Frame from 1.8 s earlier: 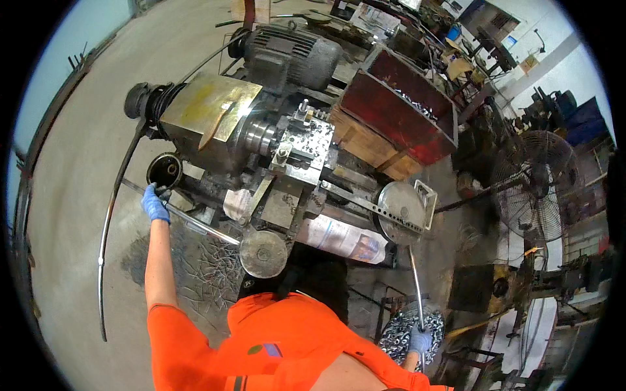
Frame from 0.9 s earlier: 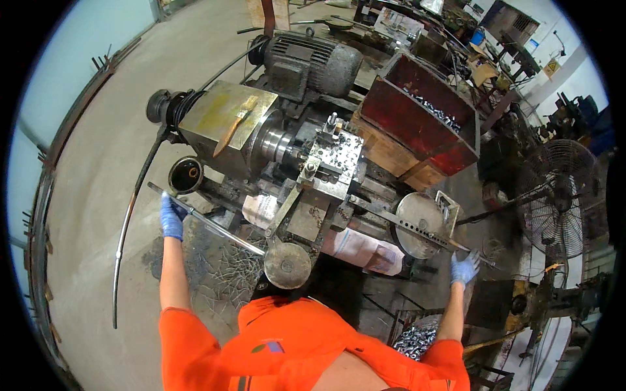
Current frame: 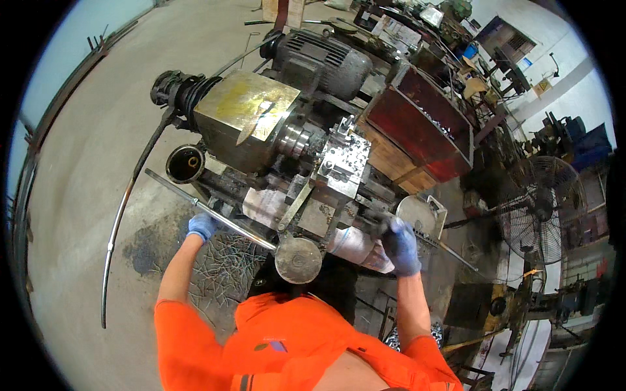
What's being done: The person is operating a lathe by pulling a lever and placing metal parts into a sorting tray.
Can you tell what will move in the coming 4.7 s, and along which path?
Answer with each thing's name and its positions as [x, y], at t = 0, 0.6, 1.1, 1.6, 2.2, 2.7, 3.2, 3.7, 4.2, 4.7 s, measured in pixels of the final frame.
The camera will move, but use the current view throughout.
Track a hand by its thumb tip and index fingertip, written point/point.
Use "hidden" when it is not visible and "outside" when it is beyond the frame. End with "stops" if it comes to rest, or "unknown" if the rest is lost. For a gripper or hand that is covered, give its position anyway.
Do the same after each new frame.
long bent clamping lever: [123, 203] [123, 203] [123, 203] [123, 203] [153, 201] [152, 189] [153, 188] [150, 191] [137, 177] [153, 164]
small shiny metal fitting: [314, 150] [314, 150] [314, 150] [315, 148] [314, 148] [386, 129] hidden hidden hidden hidden
left hand: [215, 221]/[209, 220] [202, 226]/[198, 227] [188, 223]/[186, 218] [115, 185]/[111, 179] [156, 217]/[145, 216] [158, 201]/[155, 203] [159, 196]/[155, 200] [159, 198]/[156, 201] [145, 181]/[142, 186] [152, 173]/[145, 163]
right hand: [396, 219]/[382, 227] [345, 207]/[351, 197] [345, 388]/[351, 343] [305, 168]/[322, 153] [296, 162]/[316, 155] [381, 135]/[387, 136] [309, 179]/[321, 151] [372, 205]/[380, 182] [448, 282]/[444, 284] [419, 321]/[431, 316]

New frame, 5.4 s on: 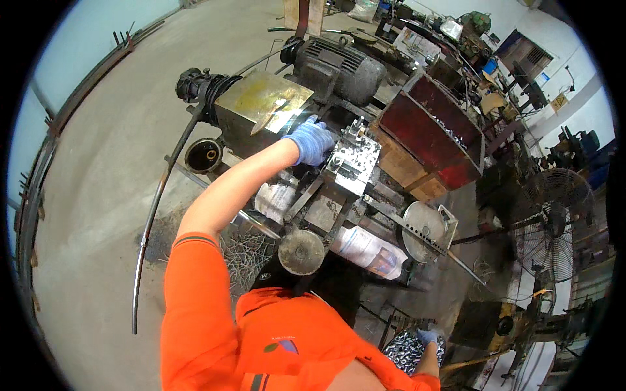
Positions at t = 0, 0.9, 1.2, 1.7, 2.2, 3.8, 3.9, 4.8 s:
long bent clamping lever: [154, 211] [154, 211] [154, 211] [154, 211] [154, 211] [161, 194] [161, 196] [161, 203]
small shiny metal fitting: hidden hidden hidden [425, 333] [393, 243] [327, 151] [326, 152] [322, 146]
left hand: [322, 157]/[326, 149] [338, 140]/[338, 133] [343, 128]/[349, 117] [355, 136]/[366, 125] [386, 229]/[382, 236] [157, 220]/[153, 213] [159, 223]/[156, 218] [154, 226]/[147, 228]
right hand: [417, 330]/[425, 333] [416, 331]/[423, 334] [419, 329]/[425, 333] [421, 332]/[424, 333] [383, 270]/[395, 251] [315, 165]/[328, 159] [314, 165]/[327, 160] [300, 162]/[320, 158]

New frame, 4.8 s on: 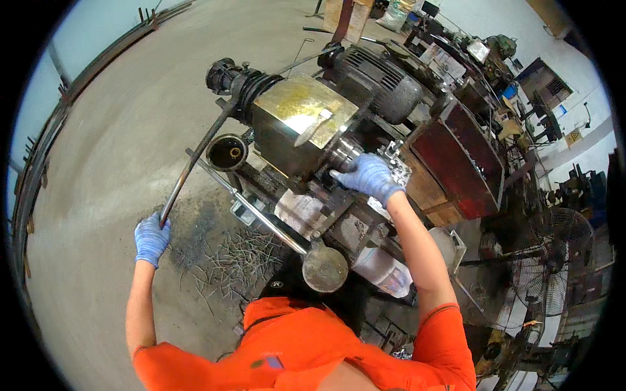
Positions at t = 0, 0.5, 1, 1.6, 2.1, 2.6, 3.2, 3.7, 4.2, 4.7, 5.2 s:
long bent clamping lever: [173, 198] [145, 161] [152, 181] stops
steel feed lever on large disc: [469, 296] [469, 296] [469, 296] [469, 296] [469, 296] [469, 296] [469, 296] [469, 296] [465, 294] [439, 320] [434, 326]
wooden-handled brush: [312, 128] [312, 128] [312, 128] [304, 126] [352, 174] [321, 135] [306, 131] stops
left hand: [164, 222]/[156, 223] [126, 178]/[123, 173] [256, 145]/[244, 115] [293, 149]/[291, 135] [348, 184]/[348, 175] [316, 148]/[317, 132] [204, 183]/[205, 187] [232, 203]/[230, 199] [203, 180]/[202, 179] [210, 160]/[211, 163] [210, 163]/[210, 164]
right hand: [333, 176]/[351, 173] [337, 169]/[352, 172] [387, 241]/[393, 237] [387, 298]/[392, 297] [393, 297]/[397, 296] [393, 296]/[398, 293] [407, 300]/[411, 300] [420, 301]/[425, 302] [458, 299]/[471, 293] [436, 344]/[439, 348] [426, 368]/[430, 372]

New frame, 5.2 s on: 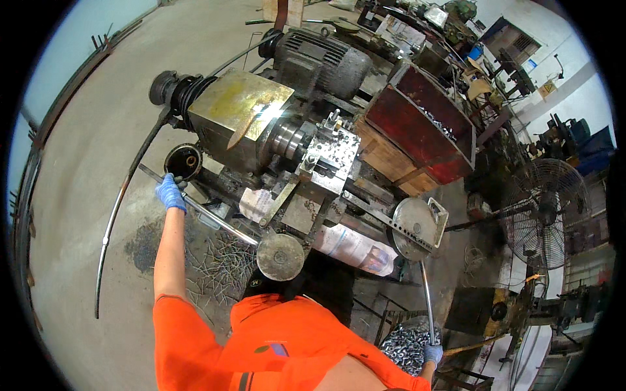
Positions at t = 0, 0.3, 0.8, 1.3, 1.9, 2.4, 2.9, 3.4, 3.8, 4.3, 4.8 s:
steel feed lever on large disc: [428, 300] [428, 301] [427, 300] [426, 301] [425, 302] [421, 304] [417, 306] stops
right hand: [428, 344]/[434, 348] [427, 345]/[433, 348] [426, 345]/[431, 349] [424, 348]/[430, 350] [422, 347]/[430, 352] [419, 349]/[425, 354] [415, 352]/[421, 356] [413, 353]/[419, 356] [412, 354]/[417, 356] [412, 355]/[416, 358] [411, 345]/[418, 347]

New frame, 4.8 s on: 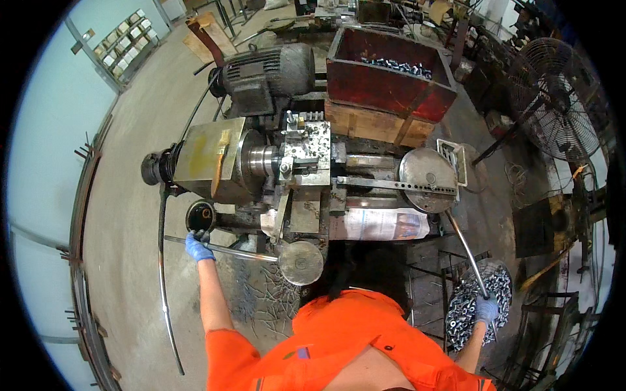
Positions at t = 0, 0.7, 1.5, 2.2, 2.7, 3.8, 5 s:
long bent clamping lever: [161, 269] [161, 269] [161, 269] [160, 256] [178, 258] [173, 246] hidden
steel feed lever on large disc: [469, 254] [490, 191] stops
small shiny metal fitting: [279, 161] [279, 161] [279, 161] [279, 161] [274, 158] [380, 64] hidden
left hand: [191, 230]/[194, 230] [194, 231]/[200, 230] [250, 242]/[243, 245] [167, 252]/[167, 248] [182, 272]/[184, 282] [182, 252]/[183, 253] [173, 247]/[174, 247]
right hand: [479, 296]/[488, 295] [491, 193]/[502, 187] [452, 238]/[457, 239] [280, 179]/[291, 164] [260, 179]/[275, 165] [362, 77]/[376, 67] [470, 274]/[475, 281]

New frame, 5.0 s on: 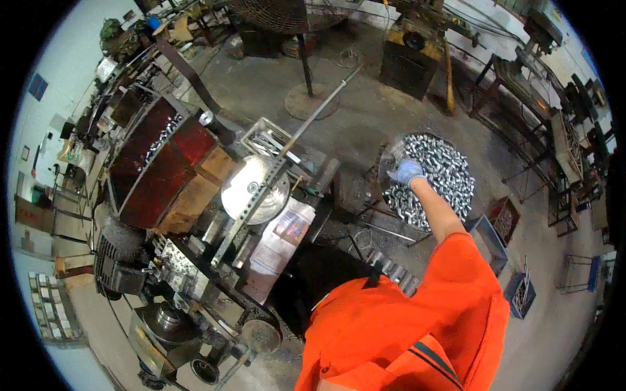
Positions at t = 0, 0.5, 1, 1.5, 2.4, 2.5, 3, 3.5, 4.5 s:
small shiny metal fitting: [395, 168] [392, 169] [319, 203] [238, 306] [222, 328] [220, 335] [175, 300] [175, 298] [170, 307]
left hand: outside outside [202, 376]/[201, 371] [230, 306]/[243, 293] [211, 325]/[227, 322] [206, 333]/[224, 329] outside outside outside
right hand: [390, 172]/[402, 168] [389, 175]/[400, 168] [321, 217]/[316, 210] [265, 327]/[250, 315] [246, 342]/[232, 333] [244, 345]/[229, 339] [189, 317]/[184, 296] [189, 315]/[185, 296] [176, 317]/[177, 301]

